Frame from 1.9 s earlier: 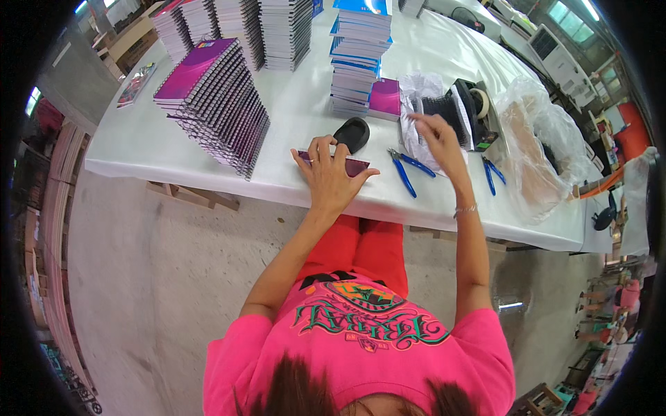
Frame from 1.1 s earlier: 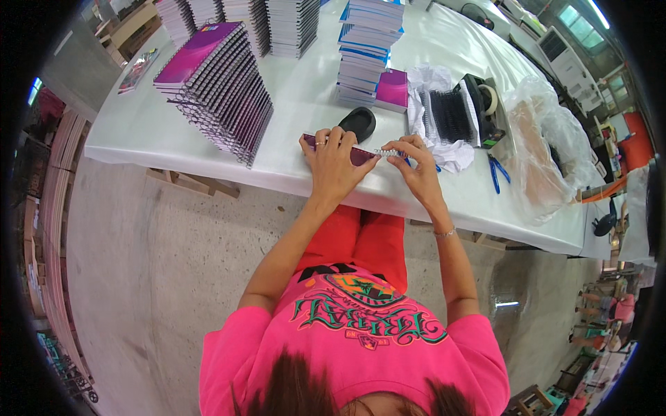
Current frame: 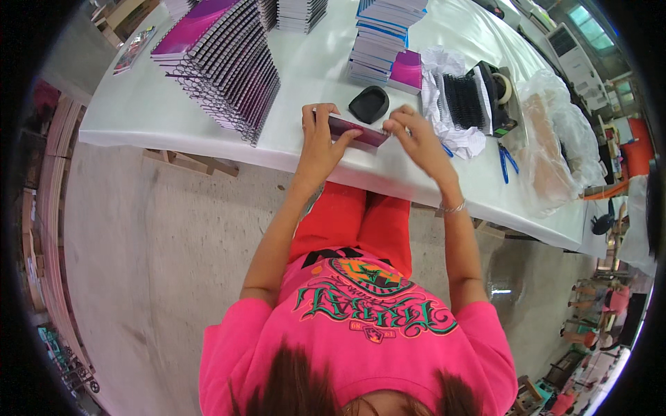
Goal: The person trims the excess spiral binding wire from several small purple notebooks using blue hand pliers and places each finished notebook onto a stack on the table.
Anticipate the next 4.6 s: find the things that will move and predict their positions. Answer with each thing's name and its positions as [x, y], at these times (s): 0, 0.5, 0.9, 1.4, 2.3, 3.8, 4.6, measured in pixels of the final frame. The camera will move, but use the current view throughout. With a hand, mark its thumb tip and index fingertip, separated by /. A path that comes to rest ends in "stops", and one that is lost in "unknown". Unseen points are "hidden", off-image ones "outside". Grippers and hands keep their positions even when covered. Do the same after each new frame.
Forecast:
purple notebook: [352, 130] [341, 134] [352, 138] [352, 141] [356, 140] [371, 133] [370, 130]
black rubber pad: [368, 105] [395, 110] [398, 139] [392, 142] [386, 123] [380, 111] [380, 111]
blue hand pliers: [446, 150] [446, 150] [446, 150] [446, 150] [446, 150] [442, 150] [348, 154]
black spiral binding wire: [387, 132] [400, 162] [400, 163] [391, 164] [370, 147] [380, 122] [377, 121]
left hand: [356, 131]/[333, 109] [353, 141]/[322, 108] [363, 149]/[337, 109] [365, 152]/[332, 93] [364, 155]/[343, 101] [353, 126]/[347, 118] [339, 133]/[351, 120]
right hand: [386, 130]/[386, 126] [408, 114]/[390, 115] [399, 152]/[411, 149] [395, 153]/[406, 148] [389, 137]/[395, 135] [433, 157]/[449, 139] [343, 169]/[354, 140]

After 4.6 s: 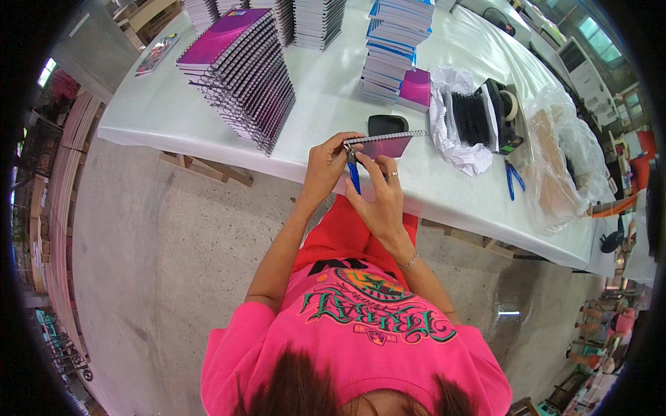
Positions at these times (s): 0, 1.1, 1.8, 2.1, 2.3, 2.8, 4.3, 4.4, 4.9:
purple notebook: [379, 147] [220, 16] [228, 34] [226, 35] stops
purple notebook: [415, 86] [415, 86] [415, 86] [416, 85] [418, 84] [422, 124] [346, 147] stops
blue hand pliers: [354, 167] [430, 158] [428, 159] [433, 162] stops
black spiral binding wire: [385, 137] hidden [246, 37] [243, 38] stops
left hand: [349, 148]/[360, 136] [183, 10]/[182, 11] [192, 39]/[190, 47] [190, 40]/[188, 48] [173, 39]/[158, 41] [363, 120]/[365, 112] [381, 154]/[358, 138] stops
right hand: [351, 182]/[362, 155] [422, 161]/[429, 147] [427, 146]/[428, 140] [420, 106]/[422, 95] [417, 104]/[414, 93] [448, 120]/[444, 109] [444, 108]/[449, 97] [445, 107]/[448, 97] [455, 102]/[450, 92]

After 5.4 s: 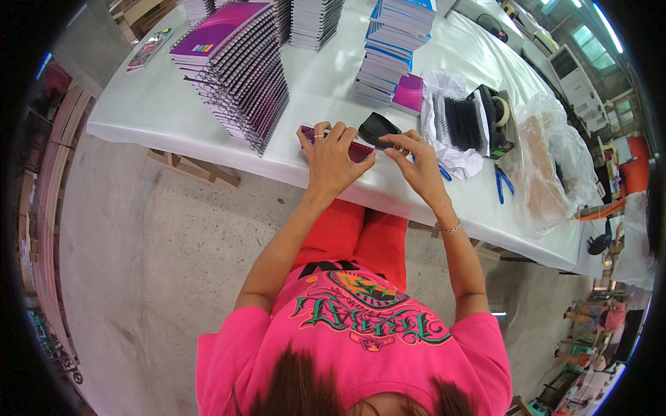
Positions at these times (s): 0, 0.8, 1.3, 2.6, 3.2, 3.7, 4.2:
purple notebook: [338, 145] [341, 142] [343, 146] [340, 155] [344, 154] [344, 158] [347, 160]
black rubber pad: [379, 130] [379, 130] [379, 130] [385, 151] [378, 156] [371, 157] [366, 155]
black spiral binding wire: [401, 152] [385, 149] [382, 142] [383, 186] [385, 180] [368, 173] [372, 179]
left hand: [370, 154]/[353, 142] [372, 152]/[354, 136] [354, 146]/[344, 129] [353, 166]/[321, 108] [352, 165]/[329, 113] [340, 157]/[336, 131] [337, 154]/[336, 136]
right hand: [387, 152]/[385, 138] [387, 154]/[385, 146] [379, 145]/[382, 141] [389, 151]/[398, 163] [382, 152]/[389, 166] [378, 158]/[386, 168] [375, 154]/[382, 164]

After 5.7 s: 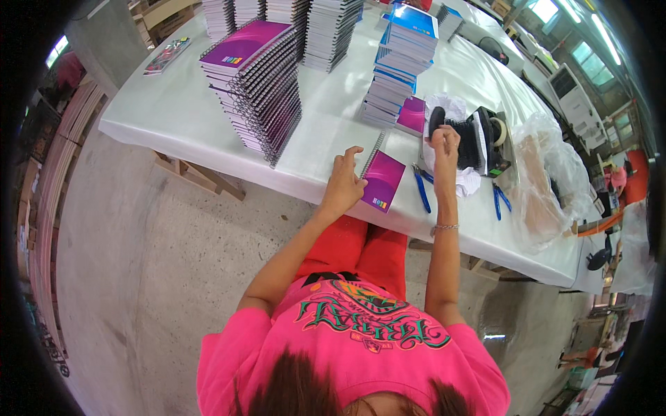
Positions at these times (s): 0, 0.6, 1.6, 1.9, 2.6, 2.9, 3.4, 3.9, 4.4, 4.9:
purple notebook: [381, 181] [363, 161] [359, 166] [360, 165] [369, 162] [371, 164] [371, 163] [370, 161] [357, 147] [213, 10]
black rubber pad: [437, 121] [431, 130] [366, 149] [360, 143] [381, 142] stops
blue hand pliers: [423, 182] [423, 182] [423, 182] [423, 182] [418, 175] [436, 185] [364, 173] [361, 172] [405, 172] [424, 175]
black spiral binding wire: [373, 155] [379, 151] [378, 168] [371, 163] [376, 152] [378, 156] [377, 156] [375, 152] [359, 131] hidden
left hand: [365, 181]/[360, 151] [345, 155]/[366, 144] [347, 162]/[342, 141] [347, 160]/[346, 134] [354, 157]/[352, 149] [354, 159]/[351, 153] [350, 164]/[354, 152] [341, 165]/[352, 151] [339, 148]/[338, 134] outside
right hand: [437, 132]/[431, 131] [423, 142]/[425, 144] [382, 147]/[380, 152] [367, 148]/[370, 152] [413, 188]/[430, 169] [423, 198]/[441, 179] [349, 203]/[364, 171] [346, 200]/[358, 172] [397, 187]/[399, 173] [416, 183]/[422, 168]

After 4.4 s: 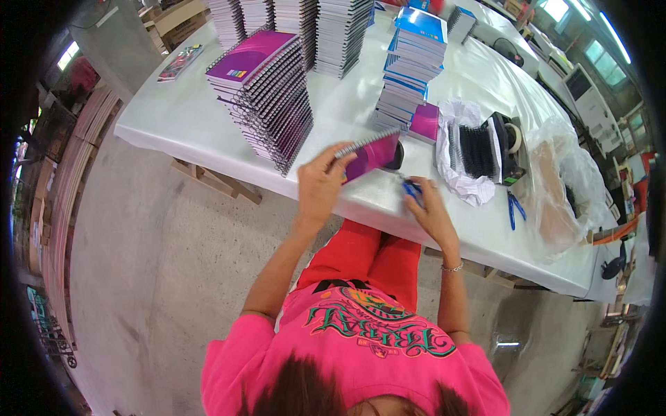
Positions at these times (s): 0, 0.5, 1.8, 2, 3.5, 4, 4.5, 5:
purple notebook: [368, 156] [219, 20] [252, 57] hidden [252, 53] stops
purple notebook: [425, 121] [425, 121] [429, 118] [424, 119] [360, 176] stops
blue hand pliers: [411, 187] [431, 187] [452, 189] stops
black spiral binding wire: [369, 140] hidden hidden hidden [270, 56] stops
black spiral binding wire: hidden hidden hidden hidden [454, 147] [416, 176] [410, 180] [401, 177]
left hand: [350, 157]/[349, 143] outside [305, 48]/[316, 39] [337, 80]/[353, 51] [383, 186]/[370, 166] [390, 182]/[370, 167] [387, 183]/[373, 169] [389, 182]/[375, 167]
right hand: [410, 196]/[412, 182] [429, 192]/[436, 177] [428, 138]/[431, 129] [420, 140]/[421, 131] [455, 151]/[454, 141] [415, 178]/[410, 171] [405, 183]/[401, 172] [403, 180]/[401, 178]

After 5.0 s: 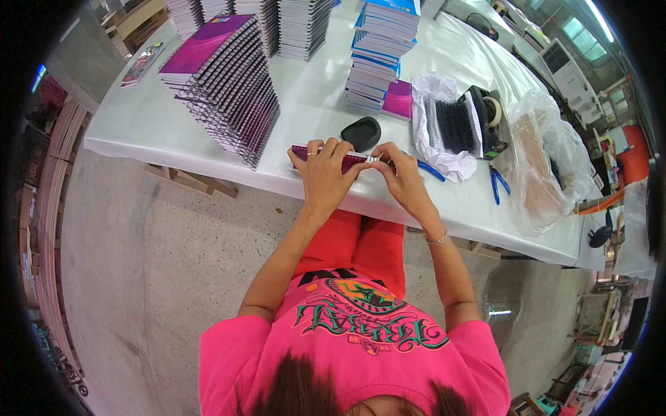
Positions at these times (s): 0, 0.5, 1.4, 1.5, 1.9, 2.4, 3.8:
purple notebook: [331, 159] [335, 158] [335, 164] [340, 160] [339, 155] [343, 160] [347, 161]
black rubber pad: [361, 134] [361, 134] [370, 165] [370, 150] [376, 128] [388, 130] [378, 160]
black spiral binding wire: [377, 159] [371, 151] [376, 176] [409, 166] [383, 180] [392, 192] [391, 187]
left hand: [365, 165]/[349, 150] [343, 156]/[326, 132] [342, 170]/[318, 143] [341, 166]/[319, 142] [336, 159]/[324, 131] [350, 165]/[329, 125] [355, 169]/[328, 115]
right hand: [379, 162]/[377, 159] [370, 153]/[372, 151] [385, 174]/[385, 170] [385, 162]/[388, 166] [384, 150]/[390, 136] [388, 145]/[394, 131] [400, 158]/[391, 165]

